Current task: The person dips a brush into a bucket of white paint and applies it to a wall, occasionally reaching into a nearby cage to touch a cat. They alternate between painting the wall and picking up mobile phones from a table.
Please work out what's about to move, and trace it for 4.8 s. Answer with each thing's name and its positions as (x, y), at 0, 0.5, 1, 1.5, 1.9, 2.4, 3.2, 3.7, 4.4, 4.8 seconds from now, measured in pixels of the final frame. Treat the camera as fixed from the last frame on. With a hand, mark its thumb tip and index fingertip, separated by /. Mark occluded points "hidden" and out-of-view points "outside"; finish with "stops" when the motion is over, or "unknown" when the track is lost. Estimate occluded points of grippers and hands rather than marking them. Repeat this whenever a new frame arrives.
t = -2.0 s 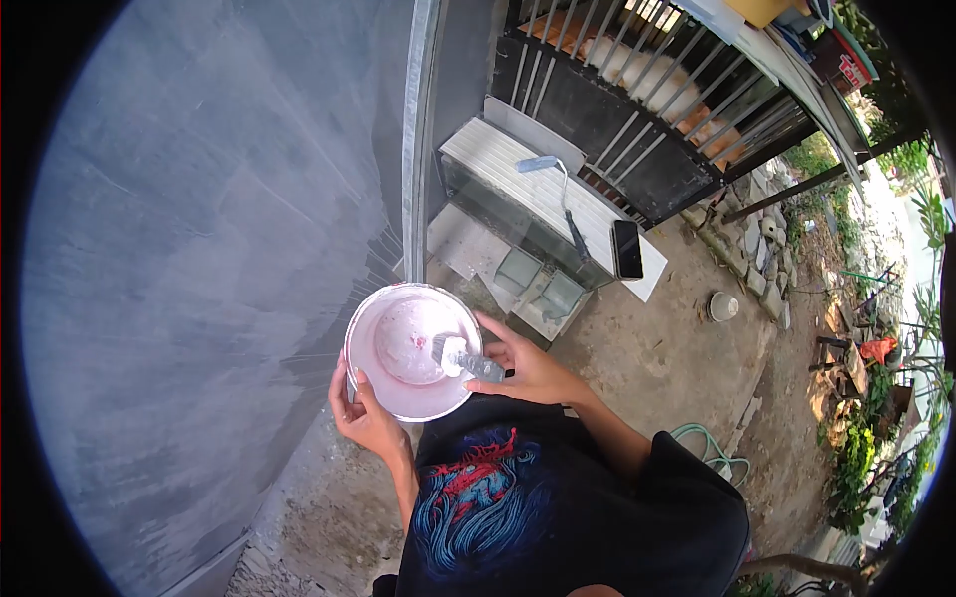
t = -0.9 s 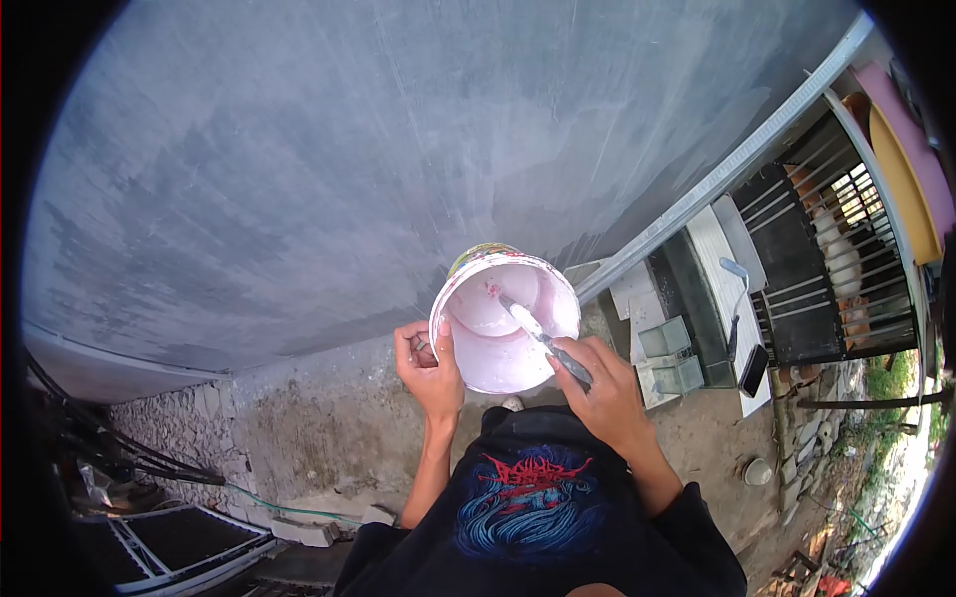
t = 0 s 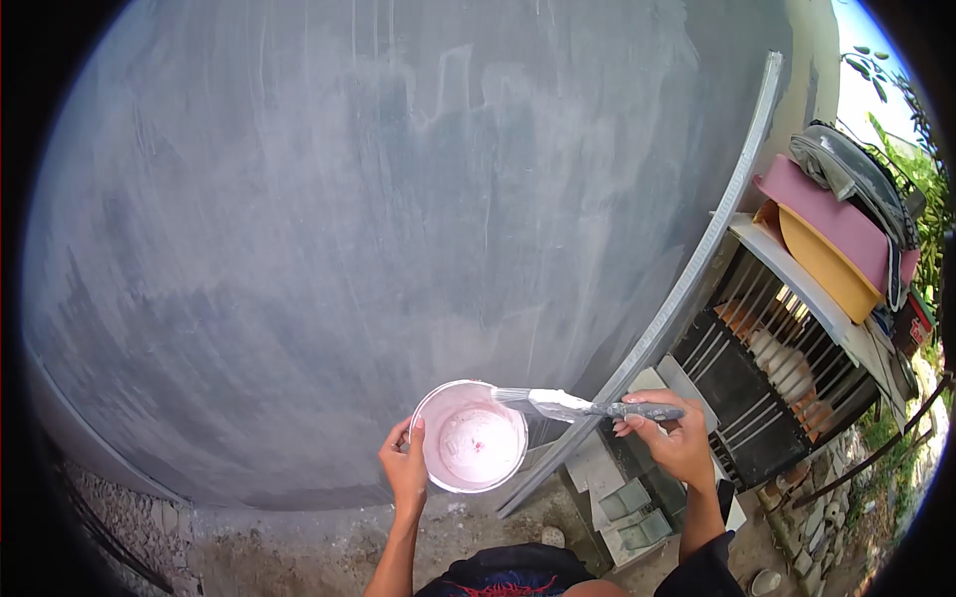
small white-pink paint bucket: (469, 436) (500, 402) (492, 449) (478, 438) (473, 443) (473, 440) (468, 444) (470, 442) (477, 436) (479, 433)
paintbrush with gray handle: (583, 406) (559, 66) (524, 79) (529, 12) (506, 150) (541, 29) (514, 118) (594, 33) (571, 30) (579, 51)
left hand: (416, 422)/(416, 418) (443, 397)/(441, 393) (438, 445)/(435, 443) (429, 439)/(426, 439) (427, 450)/(425, 448) (427, 444)/(426, 443) (424, 450)/(423, 449) (425, 447)/(423, 447) (427, 436)/(426, 435) (429, 433)/(427, 433)
right hand: (631, 418)/(627, 400) (599, 52)/(582, 43) (550, 106)/(537, 89) (555, 15)/(547, 3) (523, 166)/(513, 151) (538, 49)/(532, 33) (534, 144)/(523, 129) (596, 50)/(591, 34) (590, 61)/(581, 42) (607, 64)/(597, 46)

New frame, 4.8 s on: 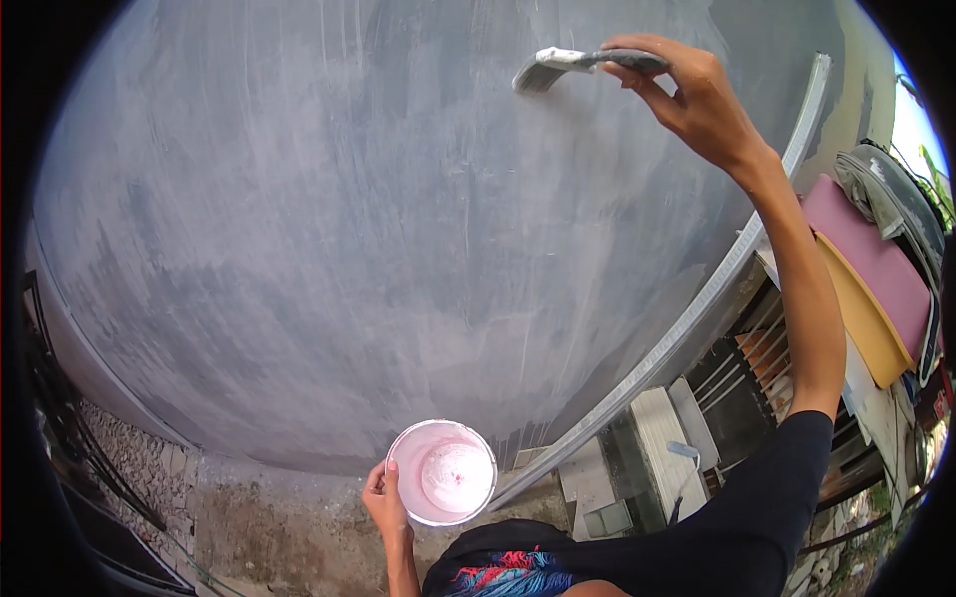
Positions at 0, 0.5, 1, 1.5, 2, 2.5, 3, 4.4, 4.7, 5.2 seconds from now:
small white-pink paint bucket: (442, 472) (444, 471) (442, 469) (417, 451) (363, 432) (415, 418) (474, 390) (460, 430) (454, 434) (448, 436)
paintbrush with gray handle: (580, 61) (508, 194) (528, 198) (443, 479) (386, 441) (474, 383) (604, 201) hidden (657, 72) (557, 247)
left hand: (391, 465)/(394, 461) (391, 463)/(395, 460) (391, 464)/(393, 460) (375, 440)/(367, 426) (323, 418)/(319, 405) (367, 394)/(369, 384) (420, 365)/(425, 359) (415, 406)/(417, 400) (409, 410)/(411, 405) (402, 414)/(405, 411)
right hand: (621, 81)/(606, 54) (549, 193)/(527, 169) (576, 227)/(555, 198) (481, 496)/(461, 492) (421, 453)/(400, 439) (524, 371)/(524, 352) (673, 186)/(664, 164) (655, 6)/outside (631, 90)/(620, 55) (588, 263)/(577, 239)

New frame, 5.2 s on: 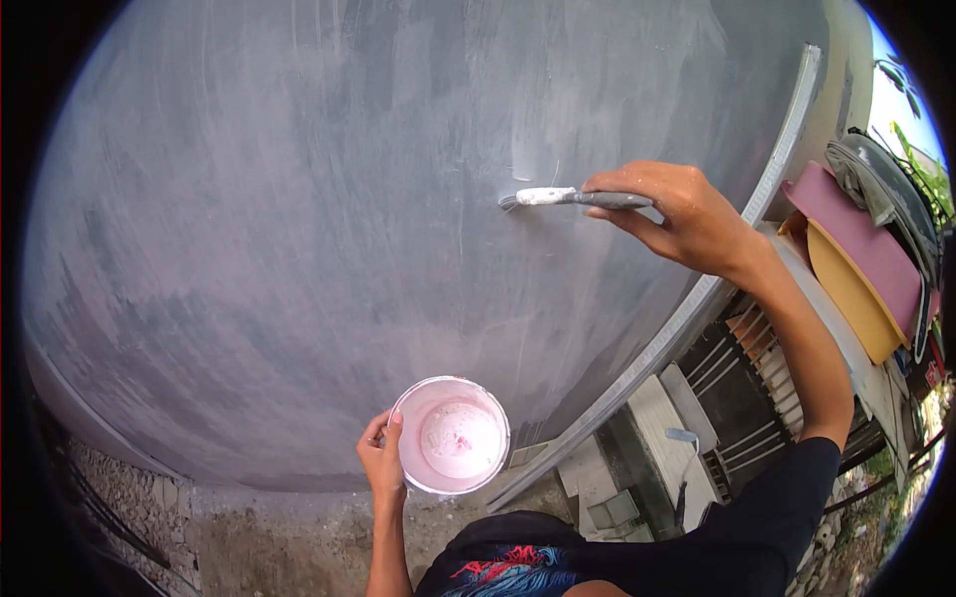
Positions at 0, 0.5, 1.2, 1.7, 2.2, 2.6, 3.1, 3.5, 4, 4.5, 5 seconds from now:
small white-pink paint bucket: (450, 434) (440, 440) (438, 442) (424, 449) (428, 452) (431, 455) (429, 456) (421, 466) (408, 464) (369, 434) (364, 437)
paintbrush with gray handle: (569, 197) (548, 111) outside (496, 102) (549, 216) (603, 117) (563, 326) (509, 331) (522, 396) (389, 450) (388, 448)
left hand: (397, 415)/(399, 411) (388, 422)/(390, 417) (383, 423)/(385, 419) (371, 432)/(374, 429) (378, 433)/(382, 431) (381, 439)/(385, 438) (382, 438)/(385, 439) (373, 450)/(378, 450) (362, 448)/(362, 449) (341, 434)/(331, 421) (335, 438)/(326, 425)
right hand: (605, 213)/(592, 186) outside outside (544, 150)/(524, 132) (589, 254)/(576, 232) (635, 175)/(630, 150) (593, 361)/(583, 342) (538, 378)/(524, 354) (540, 429)/(540, 409) (425, 482)/(404, 461) (418, 464)/(414, 447)

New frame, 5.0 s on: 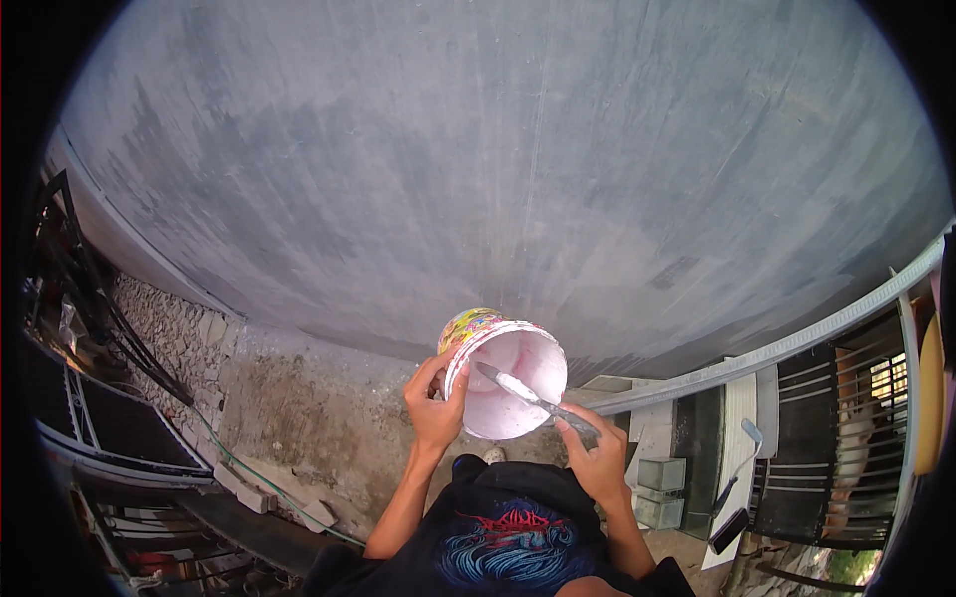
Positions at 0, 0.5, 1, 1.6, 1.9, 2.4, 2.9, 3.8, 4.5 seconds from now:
small white-pink paint bucket: (503, 375) (528, 372) (572, 380) (567, 402) (574, 398) (573, 397) (559, 392) (527, 400) (550, 403)
paintbrush with gray handle: (532, 397) (588, 424) (686, 380) (659, 371) (724, 324) (768, 312) (663, 355) (652, 352) (651, 344)
left hand: (464, 367)/(454, 348) (492, 353)/(486, 340) (538, 357)/(532, 352) (531, 387)/(523, 384) (538, 385)/(530, 382) (540, 379)/(531, 376) (523, 375)/(516, 373) (489, 386)/(483, 381) (512, 389)/(504, 385)
right hand: (562, 428)/(565, 406) (626, 458)/(620, 453) (687, 414)/(665, 425) (663, 381)/(650, 395) (728, 347)/(709, 361) (768, 344)/(746, 357) (668, 368)/(655, 383) (655, 366)/(642, 382) (654, 363)/(644, 375)

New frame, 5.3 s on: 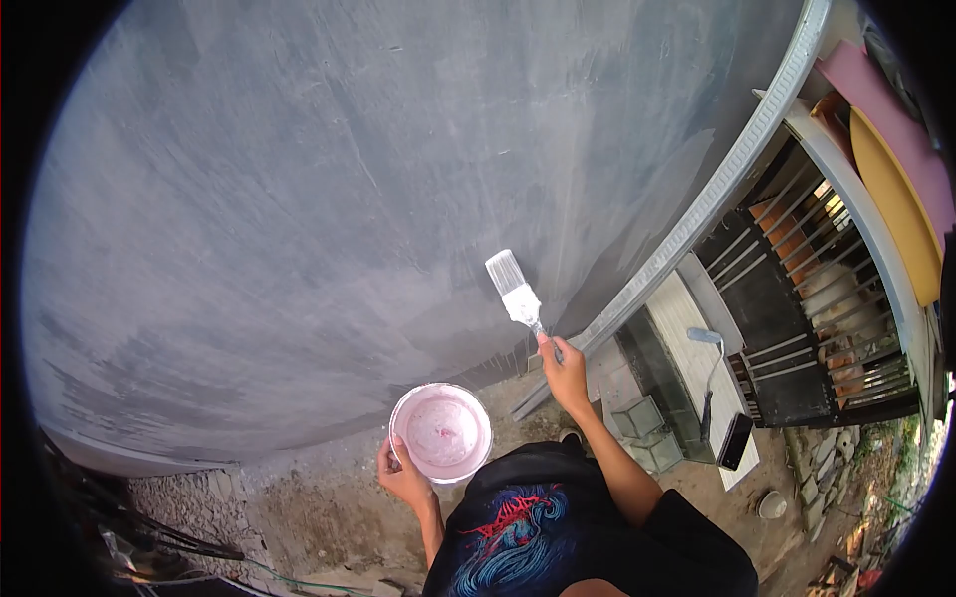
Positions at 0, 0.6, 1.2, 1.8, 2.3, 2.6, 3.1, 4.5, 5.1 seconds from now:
small white-pink paint bucket: (441, 433) (427, 437) (418, 444) (410, 450) (385, 464) (381, 463) (383, 457) (428, 430) (417, 438)
paintbrush with gray handle: (527, 312) (497, 316) (508, 357) (484, 322) (499, 372) (474, 322) (498, 365) (455, 427) (474, 439)
left hand: (396, 439)/(395, 437) (382, 448)/(383, 446) (377, 451)/(376, 448) (366, 456)/(367, 453) (345, 467)/(346, 462) (341, 465)/(342, 461) (344, 462)/(343, 458) (401, 437)/(385, 424) (379, 443)/(371, 435)
right hand: (543, 339)/(543, 357) (515, 340)/(514, 365) (515, 365)/(521, 380) (494, 362)/(502, 357) (504, 386)/(516, 390) (478, 362)/(491, 354) (504, 379)/(514, 382) (485, 449)/(467, 429) (512, 447)/(509, 441)

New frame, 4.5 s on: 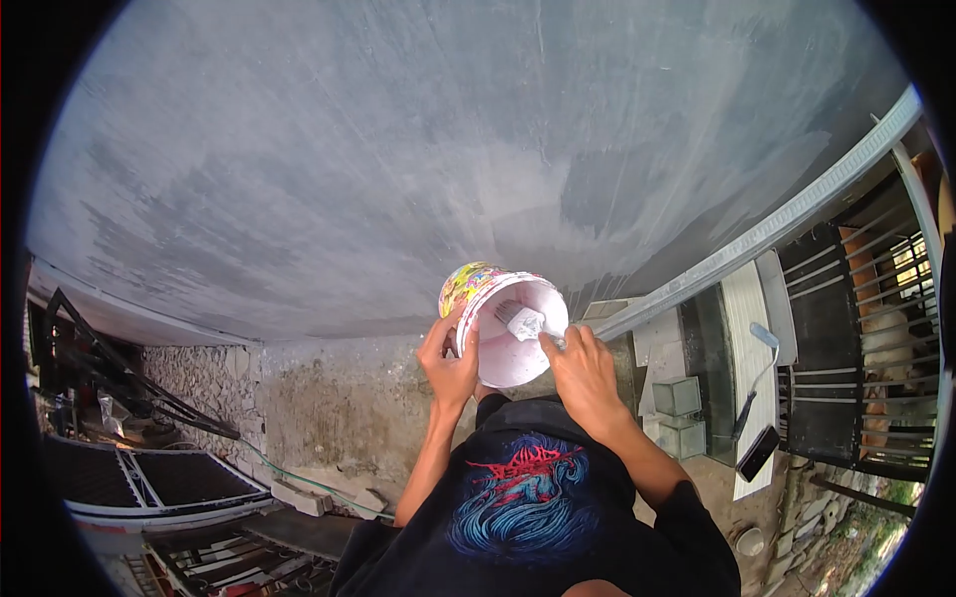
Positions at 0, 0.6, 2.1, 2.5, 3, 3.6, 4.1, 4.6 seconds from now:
small white-pink paint bucket: (505, 324) (487, 333) (459, 350) (448, 362) (450, 357) (437, 358) stops
paintbrush with gray handle: (535, 328) (548, 348) (573, 233) (548, 289) (536, 234) (531, 263) (520, 264) (502, 239)
left hand: (473, 325)/(461, 306) (445, 327)/(437, 317) (412, 350)/(411, 348) (403, 364)/(402, 361) (404, 361)/(403, 358) (392, 364)/(392, 361) stops
right hand: (559, 361)/(547, 333) (586, 366)/(581, 362) (584, 269)/(572, 287) (555, 300)/(553, 315) (550, 269)/(544, 286) (541, 283)/(536, 304) (530, 289)/(533, 303) (514, 275)/(512, 294)

